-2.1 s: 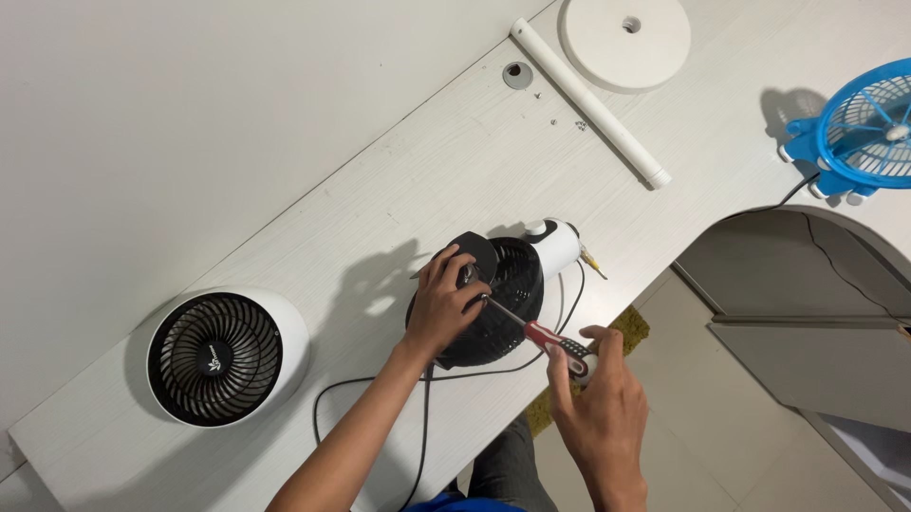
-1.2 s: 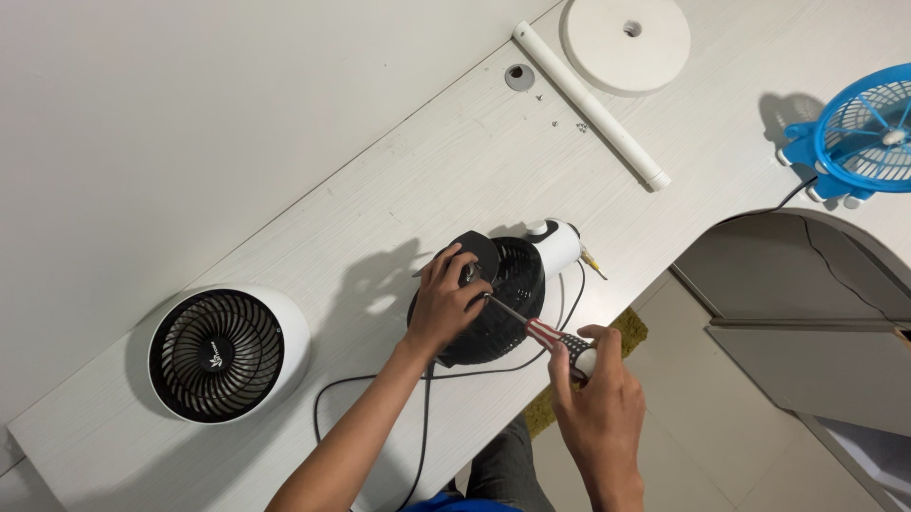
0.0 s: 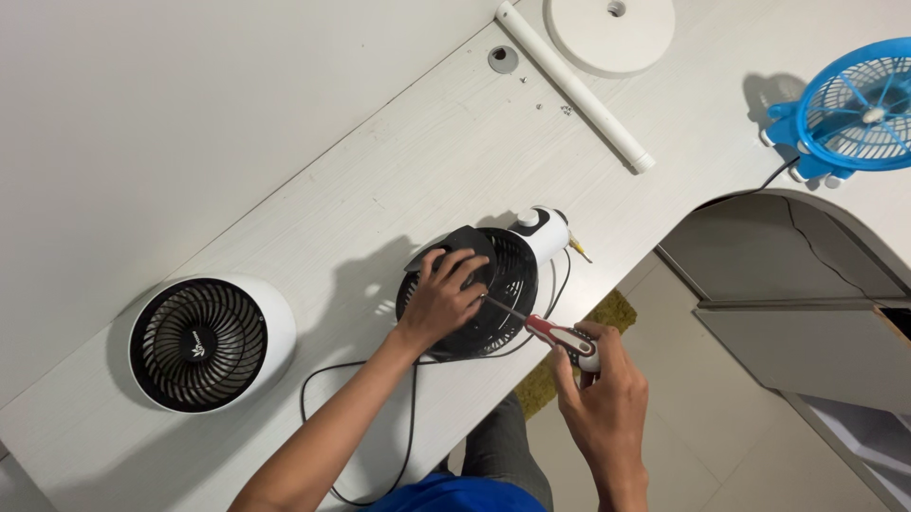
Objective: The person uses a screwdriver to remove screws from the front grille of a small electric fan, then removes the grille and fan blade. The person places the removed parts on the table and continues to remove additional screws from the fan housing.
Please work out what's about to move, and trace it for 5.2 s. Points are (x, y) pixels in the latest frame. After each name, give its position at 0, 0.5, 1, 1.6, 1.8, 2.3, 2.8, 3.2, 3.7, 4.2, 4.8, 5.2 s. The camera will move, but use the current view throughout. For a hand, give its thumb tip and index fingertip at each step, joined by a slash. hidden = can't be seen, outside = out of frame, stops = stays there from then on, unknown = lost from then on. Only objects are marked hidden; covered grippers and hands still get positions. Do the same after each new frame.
red and white screwdriver: (545, 330) (572, 358) (602, 371) (617, 335) (607, 310) (607, 237) (611, 166) (594, 141) (583, 142) (589, 153) (579, 197) (573, 231)
black fan head with blade and white control housing: (474, 290) (478, 301) (477, 303) (482, 311) (482, 311) (482, 311) (482, 311) (482, 311) (482, 311) (482, 311) (482, 311) (472, 333)
small metal screw: hidden hidden hidden (521, 276) (518, 248) (544, 194) (531, 152) (530, 132) (533, 133) (533, 127) (524, 116) (524, 116)
left hand: (480, 299)/(480, 293) (491, 322)/(490, 318) (508, 328)/(509, 323) (512, 284)/(516, 274) (511, 255)/(515, 246) (540, 204)/(538, 201) (524, 159)/(526, 160) (523, 140)/(523, 141) (522, 142)/(522, 143) (528, 142)/(524, 137) (551, 170)/(543, 165) (549, 228)/(543, 219)
right hand: (559, 350)/(578, 336) (598, 375)/(613, 369) (642, 394)/(649, 386) (673, 366)/(666, 356) (663, 336)/(653, 330) (634, 269)/(636, 247) (599, 206)/(599, 186) (589, 182)/(587, 164) (585, 180)/(577, 159) (593, 192)/(587, 173) (586, 221)/(581, 214) (580, 255)/(577, 247)

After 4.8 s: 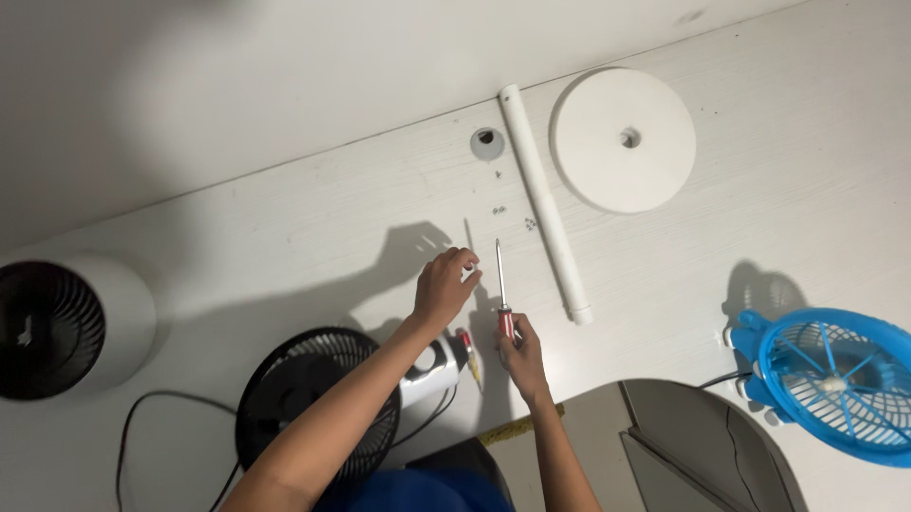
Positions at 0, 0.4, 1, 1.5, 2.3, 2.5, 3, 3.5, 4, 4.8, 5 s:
red and white screwdriver: (504, 306) (482, 337) (443, 357) (430, 355) (402, 410) (392, 424) (378, 447) (387, 434) (379, 450) (375, 453) (349, 471)
black fan head with blade and white control housing: (323, 405) (301, 412) (291, 409) (294, 400) (275, 382) (276, 371) (290, 358) (276, 372) (296, 365) (303, 347) (267, 366)
left hand: (479, 272)/(473, 264) (443, 332)/(441, 321) (405, 386)/(404, 369) (364, 428)/(368, 402) (314, 448)/(318, 425) (301, 443)/(312, 421) (285, 426)/(309, 406) (314, 452)/(315, 410) (325, 432)/(341, 412) (306, 417)/(317, 401) (306, 400)/(308, 348)
right hand: (497, 334)/(497, 324) (476, 365)/(479, 355) (437, 381)/(444, 366) (414, 370)/(432, 363) (378, 423)/(398, 423) (367, 434)/(385, 435) (356, 460)/(370, 463) (363, 442)/(385, 426) (353, 458)/(381, 441) (352, 457)/(365, 465) (334, 475)/(348, 480)

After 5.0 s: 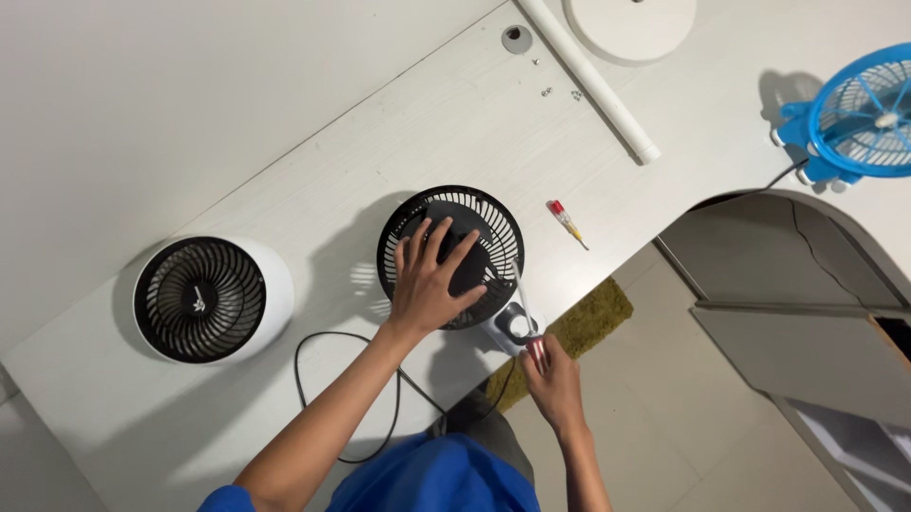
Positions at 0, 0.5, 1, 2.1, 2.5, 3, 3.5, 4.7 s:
red and white screwdriver: (535, 346) (518, 314) (515, 292) (512, 279) (513, 277) (507, 265) (508, 258) (510, 253)
left hand: (481, 292)/(474, 239) (476, 287)/(480, 250) (483, 288)/(485, 233) (486, 287)/(483, 220) (481, 272)/(486, 220) (482, 274)/(492, 225) (478, 261)/(492, 230) (478, 257)/(496, 226)
right hand: (524, 352)/(536, 354) (524, 342)/(528, 316) (509, 302)/(527, 286) (506, 287)/(523, 271) (505, 283)/(525, 268) (497, 272)/(506, 247) (497, 251)/(521, 234) (497, 255)/(520, 241)

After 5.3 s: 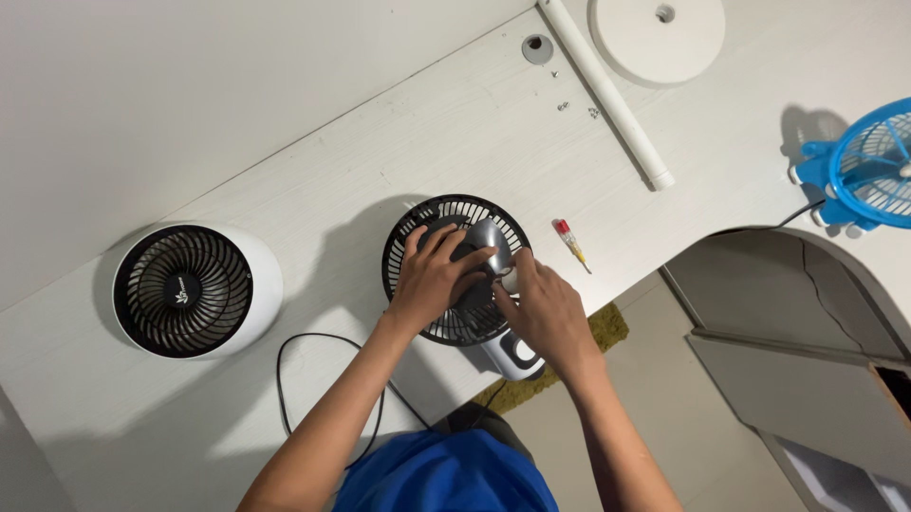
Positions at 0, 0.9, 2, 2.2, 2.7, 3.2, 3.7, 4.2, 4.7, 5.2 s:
red and white screwdriver: (508, 280) (506, 280) (496, 270) (495, 265) stops
left hand: (483, 276)/(495, 254) (476, 278)/(489, 238) (472, 265)/(478, 233) stops
right hand: (494, 284)/(516, 264) (491, 283)/(517, 269) (485, 278)/(501, 252) (480, 266)/(507, 256) (481, 263)/(506, 248) (482, 265)/(506, 253) (477, 265)/(508, 249) (477, 261)/(512, 263) (487, 262)/(508, 248) (486, 273)/(492, 238)

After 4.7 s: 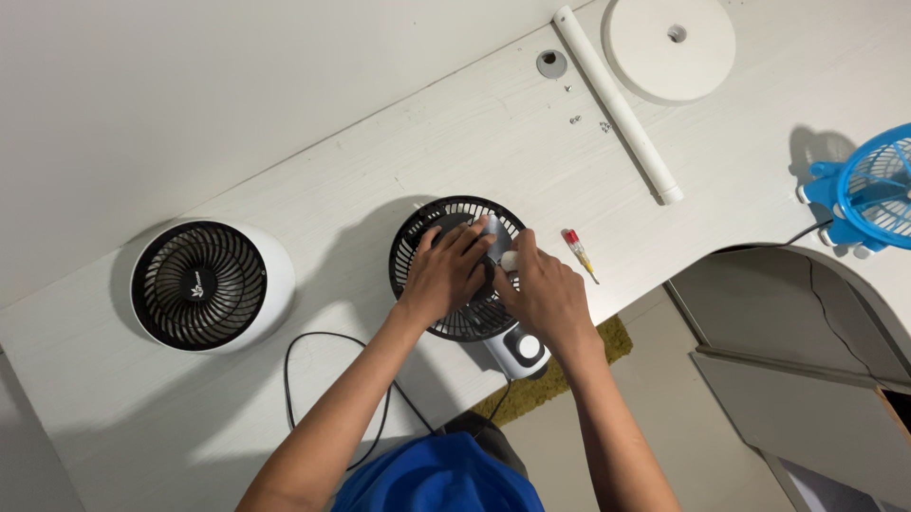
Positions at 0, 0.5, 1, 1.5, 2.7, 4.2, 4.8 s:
right hand: (498, 267)/(518, 255) (496, 279)/(504, 244) (498, 279)/(501, 254) stops

